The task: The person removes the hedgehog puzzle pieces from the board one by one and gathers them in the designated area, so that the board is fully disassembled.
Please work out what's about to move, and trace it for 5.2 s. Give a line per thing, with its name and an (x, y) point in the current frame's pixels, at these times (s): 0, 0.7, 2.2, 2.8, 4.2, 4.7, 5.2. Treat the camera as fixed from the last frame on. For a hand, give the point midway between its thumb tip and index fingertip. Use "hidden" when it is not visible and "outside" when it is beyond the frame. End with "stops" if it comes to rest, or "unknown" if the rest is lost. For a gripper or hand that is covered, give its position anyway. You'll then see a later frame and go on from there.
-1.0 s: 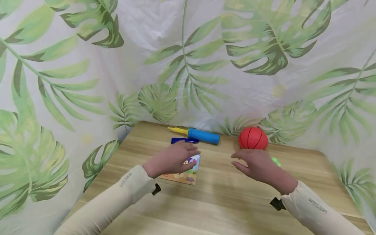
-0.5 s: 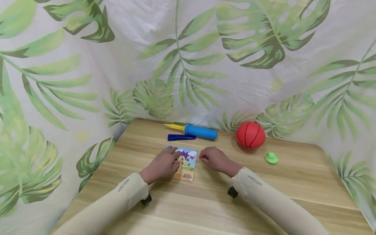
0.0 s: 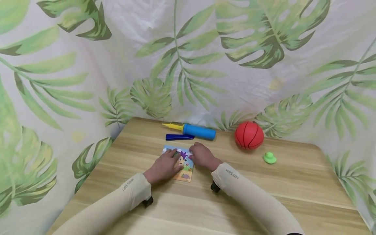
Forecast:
puzzle piece with sky and pink butterfly: (189, 156) (189, 155) (230, 162) stops
left hand: (175, 159) (175, 159) (176, 159) (176, 160) (167, 155) stops
right hand: (183, 153) (183, 152) (224, 159) (222, 159) (174, 151) (173, 151) (178, 149)

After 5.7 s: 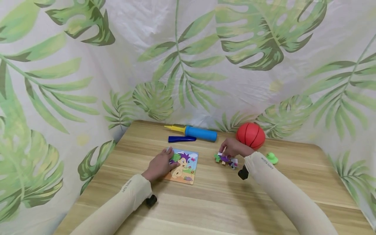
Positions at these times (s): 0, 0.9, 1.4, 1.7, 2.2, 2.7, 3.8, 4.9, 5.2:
puzzle piece with sky and green treetop: (175, 155) (175, 155) (175, 155) (175, 155) (170, 154) (170, 154) (201, 153) (207, 157) (207, 157)
left hand: (170, 156) (170, 155) (164, 158) (165, 163) stops
right hand: (214, 154) (212, 150) (188, 155) (175, 157) (168, 152) (167, 150) (196, 149) (204, 147) (194, 156)

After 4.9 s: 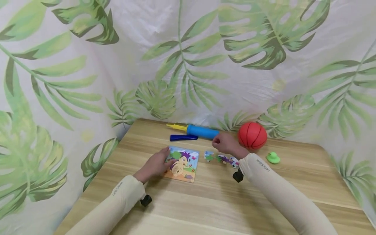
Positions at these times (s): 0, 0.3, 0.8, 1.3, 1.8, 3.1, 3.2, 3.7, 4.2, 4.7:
puzzle piece with hedgehog snout and grass: (190, 165) (190, 165) (190, 165) (190, 166) (189, 164) (235, 173) stops
left hand: (168, 154) (179, 161) stops
right hand: (206, 146) (196, 155) (184, 161) (183, 162) (183, 163) (228, 168) (229, 169) (229, 166) (224, 159) (197, 158)

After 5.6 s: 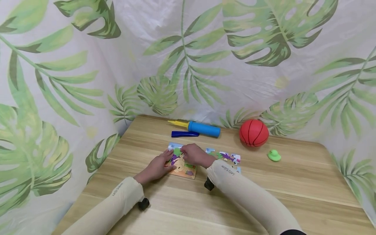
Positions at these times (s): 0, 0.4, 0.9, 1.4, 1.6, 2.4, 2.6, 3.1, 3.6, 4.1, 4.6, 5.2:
puzzle piece with beige hedgehog chest: (182, 161) (182, 161) (181, 160) (182, 159) (186, 157) (221, 167) stops
puzzle piece with purple spines and grass: (175, 159) (175, 159) (175, 159) (175, 159) (175, 159) (175, 159) (175, 159) (175, 159) (175, 159) (175, 159) (173, 159) (186, 156)
right hand: (175, 154) (175, 154) (174, 157) (172, 152) (179, 148) (213, 158) (216, 154) (209, 150) (180, 154) (170, 155) (167, 154) (178, 148)

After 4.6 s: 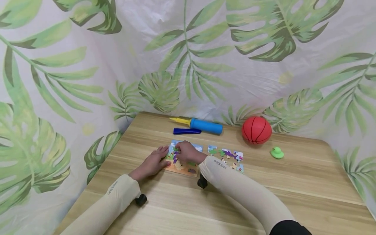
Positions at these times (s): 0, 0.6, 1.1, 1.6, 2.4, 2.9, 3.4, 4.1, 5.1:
puzzle piece with purple spines and grass: (175, 156) (187, 154) (210, 162) stops
puzzle piece with gray rock on orange ground: (192, 170) (192, 170) (192, 170) (192, 170) (192, 170) (192, 170) (192, 169) (217, 171) (240, 180)
left hand: (163, 155) (163, 155) (163, 155) (163, 155) (177, 153) (178, 158) (178, 158) unknown
right hand: (168, 151) (180, 145) (203, 157) (203, 155) (195, 157) (184, 160) (184, 160) (210, 160) (222, 157)

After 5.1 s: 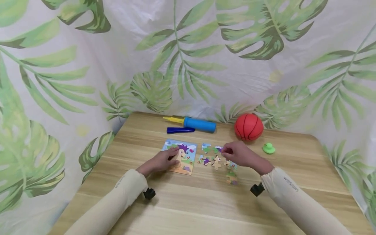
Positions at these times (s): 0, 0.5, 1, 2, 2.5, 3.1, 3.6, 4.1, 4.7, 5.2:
puzzle piece with beige hedgehog belly: (177, 167) (177, 167) (176, 165) (204, 156) (213, 176) stops
puzzle piece with red apples on orange ground: (166, 165) (166, 165) (166, 165) (166, 165) (166, 165) (166, 165) (166, 165) (163, 163) (169, 162) (201, 171)
left hand: (172, 153) (163, 147) (162, 152) (162, 153) (162, 153) (161, 144) (161, 144) (162, 147) (162, 150) (163, 151)
right hand: (215, 155) (178, 155) (170, 165) (198, 152) (207, 170) (206, 156) (166, 156) (159, 158) (169, 156) (197, 164)

